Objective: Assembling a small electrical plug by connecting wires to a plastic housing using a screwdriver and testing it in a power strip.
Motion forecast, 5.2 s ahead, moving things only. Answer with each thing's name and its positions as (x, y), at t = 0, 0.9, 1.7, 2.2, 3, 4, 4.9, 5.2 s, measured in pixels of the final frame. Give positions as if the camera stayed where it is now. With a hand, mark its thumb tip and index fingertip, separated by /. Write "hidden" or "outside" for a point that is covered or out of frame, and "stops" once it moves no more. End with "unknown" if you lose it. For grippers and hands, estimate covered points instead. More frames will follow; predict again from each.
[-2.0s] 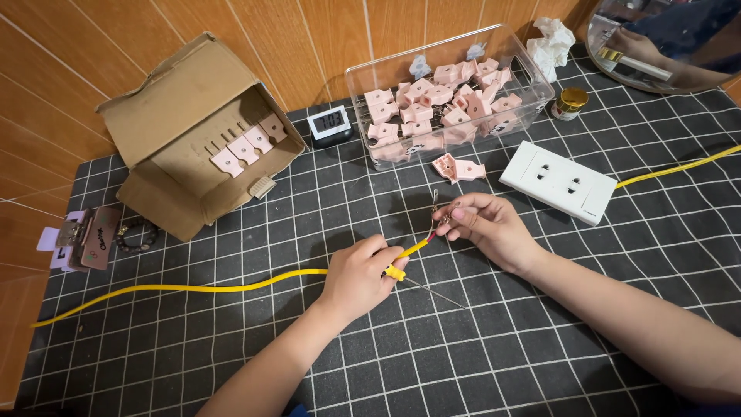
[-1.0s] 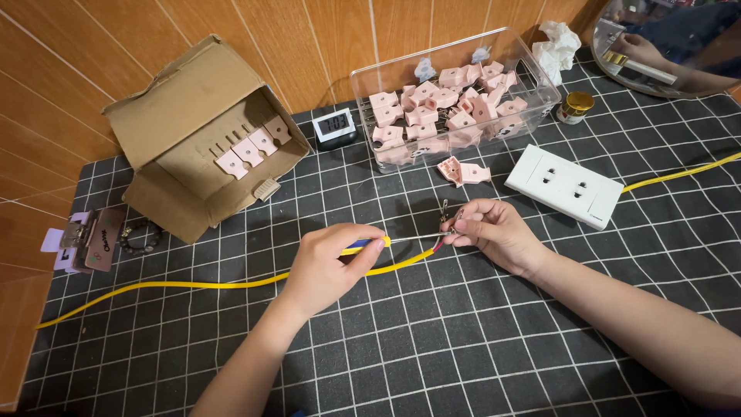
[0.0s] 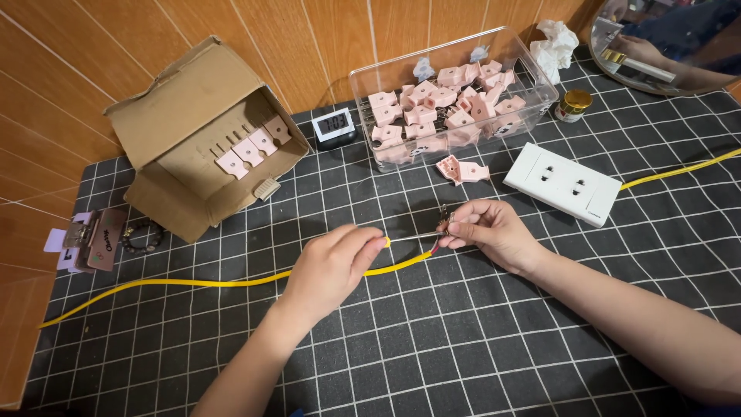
yellow and blue screwdriver: (386, 241) (390, 243) (366, 225) stops
yellow electrical cable: (247, 283) (246, 282) (246, 290) (245, 289) (250, 296) (251, 296) (251, 301) (247, 301)
pink plug housing half: (474, 171) (474, 171) (474, 171) (464, 186) (455, 215) (450, 224) (450, 234) (445, 239)
left hand: (381, 243)/(383, 238) (386, 252)/(397, 237) (408, 258)/(410, 253) (410, 259)/(410, 256) (417, 266)/(423, 260) (408, 265)/(428, 256) (418, 276)/(437, 266) (426, 253)/(429, 237)
right hand: (450, 229)/(448, 225) (450, 229)/(450, 226) (462, 208)/(456, 201) (469, 207)/(461, 178) (462, 226)/(438, 199) (446, 229)/(431, 209) (445, 225)/(428, 222) (444, 231)/(431, 229)

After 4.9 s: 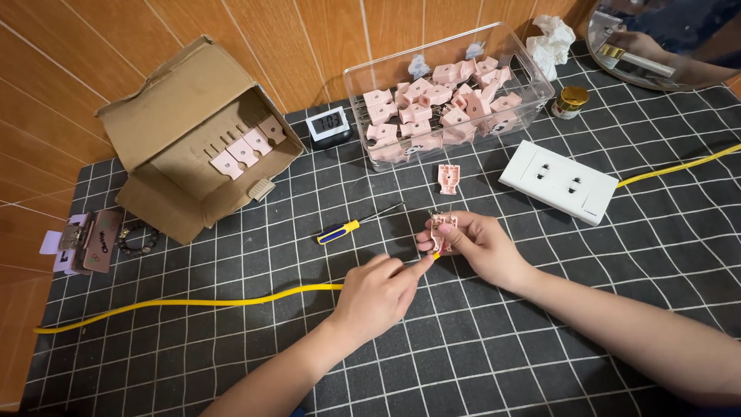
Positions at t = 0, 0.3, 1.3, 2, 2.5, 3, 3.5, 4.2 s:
pink plug housing half: (443, 233) (439, 237) (439, 241) (447, 233) (447, 234) (450, 227) (448, 235) (426, 345)
pink plug housing half: (448, 178) (448, 178) (455, 177) (432, 234) (440, 227) (440, 224) (443, 234) (426, 347)
left hand: (412, 276)/(430, 265) (419, 252)/(423, 236) (440, 190)/(453, 176) (432, 256)/(433, 231) (435, 248)/(448, 223) (428, 246)/(445, 226) (420, 228)/(430, 203) (427, 261)/(470, 240)
right hand: (439, 224)/(422, 221) (439, 230)/(425, 227) (432, 236)/(419, 235) (432, 231)/(424, 234) (439, 229)/(426, 222) (437, 244)/(423, 213) (430, 249)/(423, 227) (431, 334)/(409, 326)

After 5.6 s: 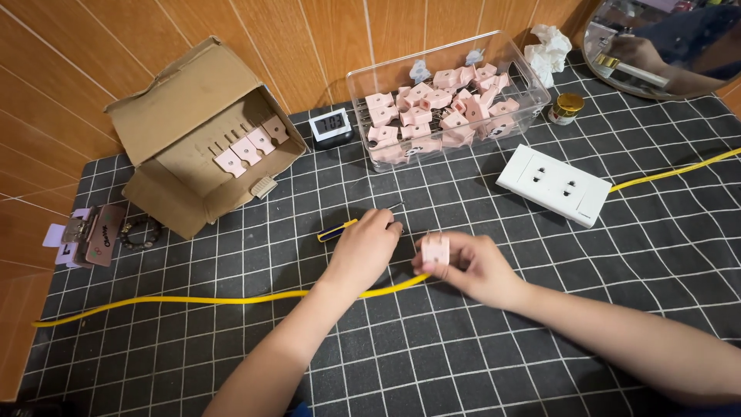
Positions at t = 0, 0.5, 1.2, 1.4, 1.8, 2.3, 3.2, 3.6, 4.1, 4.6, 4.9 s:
yellow electrical cable: (239, 301) (239, 296) (240, 297) (240, 296) (235, 293) (238, 293) (239, 292) (239, 287) (241, 287) (237, 293) (217, 292)
pink plug housing half: (435, 250) (438, 234) (438, 232) (434, 233) (399, 200) (418, 217) (437, 234) (430, 228) stops
pink plug housing half: (435, 250) (438, 233) (436, 232) (432, 234) (393, 201) (410, 219) (433, 235) (427, 229) (435, 232) stops
left hand: (394, 240)/(398, 229) (378, 239)/(392, 230) (429, 238)/(429, 234) (428, 240)/(419, 208) (393, 202)/(375, 177) (410, 219)/(398, 189) (431, 241)/(426, 208) (425, 233)/(421, 201) (426, 239)/(426, 208) (340, 236)/(349, 215) (348, 203)/(356, 207)
right hand: (424, 269)/(414, 244) (426, 241)/(419, 233) (422, 251)/(417, 228) (423, 253)/(420, 220) (408, 283)/(405, 224) (432, 259)/(422, 252) (437, 229)/(436, 209) (443, 222)/(436, 207) (428, 250)/(430, 218) (429, 239)/(428, 214) (429, 240)/(427, 214)

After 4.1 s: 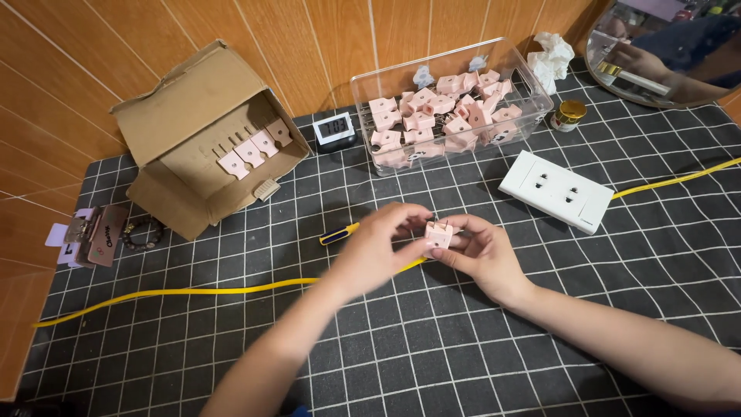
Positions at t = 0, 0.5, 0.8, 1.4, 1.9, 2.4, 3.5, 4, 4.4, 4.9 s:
yellow and blue screwdriver: (353, 228) (356, 227) (355, 215) (384, 240) (396, 245) (408, 253) (417, 250) (394, 265) (407, 259) (411, 257)
yellow electrical cable: (243, 290) (239, 296) (219, 294) (241, 296) stops
left hand: (429, 245)/(429, 214) (343, 240)/(352, 219) (353, 207)/(360, 212) (387, 246)/(381, 236) (409, 249)/(396, 245) (414, 257)/(402, 256) (407, 267)/(415, 264) (408, 261)/(407, 230) (405, 263)/(422, 242) (402, 271)/(433, 235)

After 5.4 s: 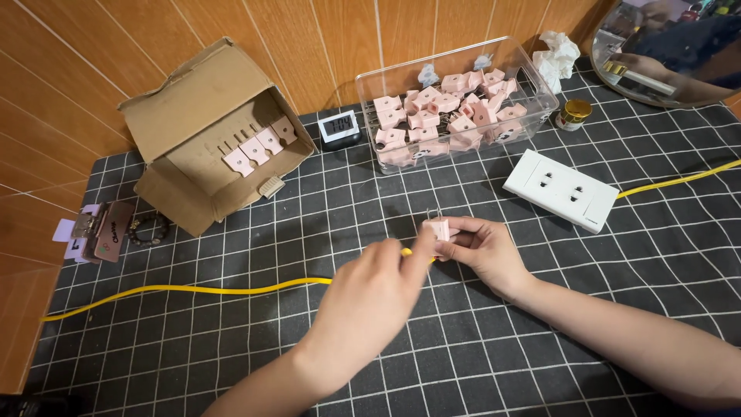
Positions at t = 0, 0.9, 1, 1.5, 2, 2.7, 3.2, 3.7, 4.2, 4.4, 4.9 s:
yellow and blue screwdriver: (406, 253) (412, 251) (420, 247) (406, 255) (419, 241) (354, 216) stops
yellow electrical cable: (248, 291) (246, 292) (247, 292) (244, 292) (245, 292) (244, 294) (247, 294) (252, 291) (247, 328) (240, 320) (218, 310)
pink plug housing half: (439, 231) (437, 233) (437, 232) (438, 232) (438, 230) (439, 231) (445, 230) (462, 238) (454, 257) (445, 246) (408, 225)
pink plug housing half: (438, 232) (436, 235) (436, 233) (435, 233) (436, 231) (437, 232) (442, 230) (460, 236) (451, 256) (442, 244) (406, 224)
white power strip: (560, 190) (560, 190) (560, 190) (560, 190) (560, 190) (560, 190) (560, 190) (560, 190) (560, 190) (557, 191) (449, 235)
left hand: (394, 268)/(425, 230) (423, 260)/(397, 273) (393, 276)/(410, 253) (394, 272)/(425, 243) (399, 263)/(411, 256) (343, 225)/(350, 215) (450, 314)/(451, 300) (455, 262)/(449, 244) (453, 274)/(457, 249) (444, 259)/(442, 235) (406, 234)/(403, 214)
right hand: (437, 249)/(431, 224) (435, 245)/(431, 223) (435, 245)/(432, 220) (436, 245)/(433, 222) (435, 242)/(433, 222) (431, 245)/(432, 219) (437, 238)/(436, 210) (466, 211)/(454, 226) (478, 219)/(501, 179) (540, 226)/(579, 177) (468, 269)/(454, 203)

